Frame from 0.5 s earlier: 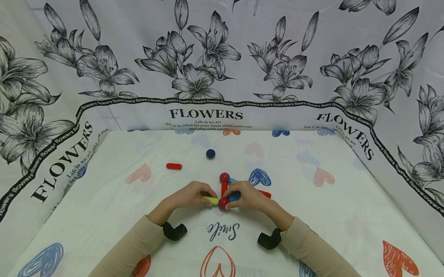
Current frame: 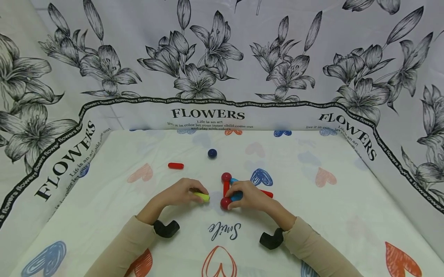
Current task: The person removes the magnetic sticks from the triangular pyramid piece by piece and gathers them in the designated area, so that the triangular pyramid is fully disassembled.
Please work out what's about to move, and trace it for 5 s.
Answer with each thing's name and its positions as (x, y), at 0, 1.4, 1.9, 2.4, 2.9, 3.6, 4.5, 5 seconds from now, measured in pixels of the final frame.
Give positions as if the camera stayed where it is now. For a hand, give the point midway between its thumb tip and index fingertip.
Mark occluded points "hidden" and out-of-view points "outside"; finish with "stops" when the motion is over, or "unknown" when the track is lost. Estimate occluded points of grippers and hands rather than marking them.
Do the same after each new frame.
yellow-green magnetic stick: (203, 197) (179, 179) (175, 176) stops
left hand: (200, 200) (177, 181) (172, 178) (171, 176) (171, 175) (176, 173) (204, 184) (214, 181)
right hand: (220, 204) (221, 204) (221, 204) (220, 204) (220, 204) (222, 209) (225, 198) (226, 185)

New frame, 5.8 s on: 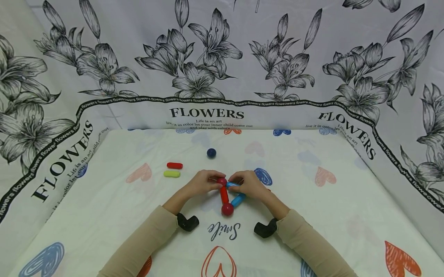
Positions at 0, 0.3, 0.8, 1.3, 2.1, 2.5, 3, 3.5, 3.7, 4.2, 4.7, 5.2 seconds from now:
red magnetic ball: (228, 209) (230, 211) (234, 211) stops
green magnetic ball with blue and red sticks attached: (241, 195) (242, 196) (244, 195) (244, 196) (249, 192) (249, 192) (249, 192) (249, 192) (249, 192) (251, 187) stops
right hand: (223, 187) (223, 188) (225, 183) (228, 182) (224, 188) (220, 193) (218, 195) (217, 196) (218, 196) (216, 200) stops

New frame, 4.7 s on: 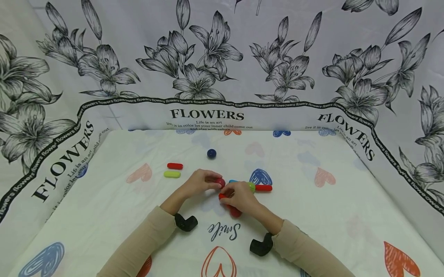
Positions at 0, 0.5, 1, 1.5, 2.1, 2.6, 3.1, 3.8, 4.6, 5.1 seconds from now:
red magnetic ball: (221, 183) (216, 180) (212, 176) (205, 167) (201, 158) (199, 151) stops
left hand: (217, 183) (213, 179) (208, 175) (201, 166) (197, 157) (194, 150) (195, 149) (196, 151) (195, 152) (204, 164)
right hand: (215, 199) (217, 200) (223, 204) (228, 208) (229, 213) stops

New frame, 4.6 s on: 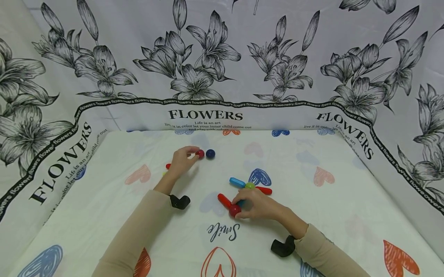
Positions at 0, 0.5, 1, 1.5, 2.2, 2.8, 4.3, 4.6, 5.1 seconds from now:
red magnetic stick: (225, 201) (225, 201) (225, 201) (224, 201) (224, 201) (223, 204) (192, 190) (184, 188) (173, 185)
left hand: (194, 153) (203, 165) (214, 182) (222, 202) (225, 206) (222, 209) (191, 194) (183, 193) (172, 189)

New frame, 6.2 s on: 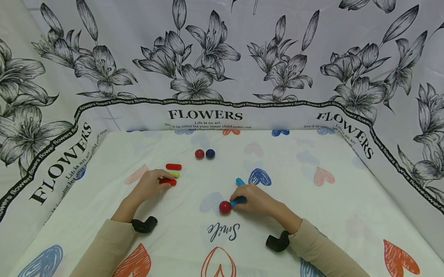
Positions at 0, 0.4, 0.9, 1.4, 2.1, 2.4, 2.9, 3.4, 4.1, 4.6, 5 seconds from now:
red magnetic ball: (225, 207) (225, 207) (225, 207) (224, 207) (224, 206) (224, 206) (224, 205) (224, 205) (223, 207) (220, 210) (212, 201)
left hand: (167, 184) (167, 183) (170, 182) (186, 188) (214, 203) (219, 206) (222, 208) (222, 208) (220, 210) (217, 213) (209, 204)

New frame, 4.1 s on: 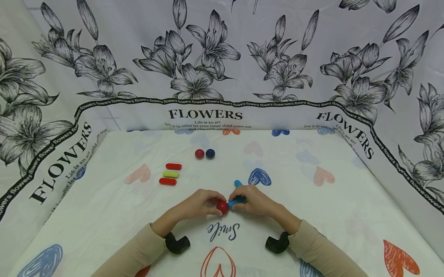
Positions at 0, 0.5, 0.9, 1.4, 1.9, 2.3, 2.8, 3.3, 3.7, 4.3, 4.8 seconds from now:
red magnetic ball: (223, 207) (220, 210) (212, 200) (207, 192) (202, 183) (197, 175) (193, 165) (190, 158) (188, 154) stops
left hand: (220, 210) (217, 212) (209, 203) (204, 193) (198, 185) (193, 176) (188, 165) (185, 157) (183, 153) stops
right hand: (224, 207) (225, 206) (227, 208) (226, 209) (231, 200) (237, 195) (243, 196) (243, 196) (241, 198) (236, 199) (235, 200)

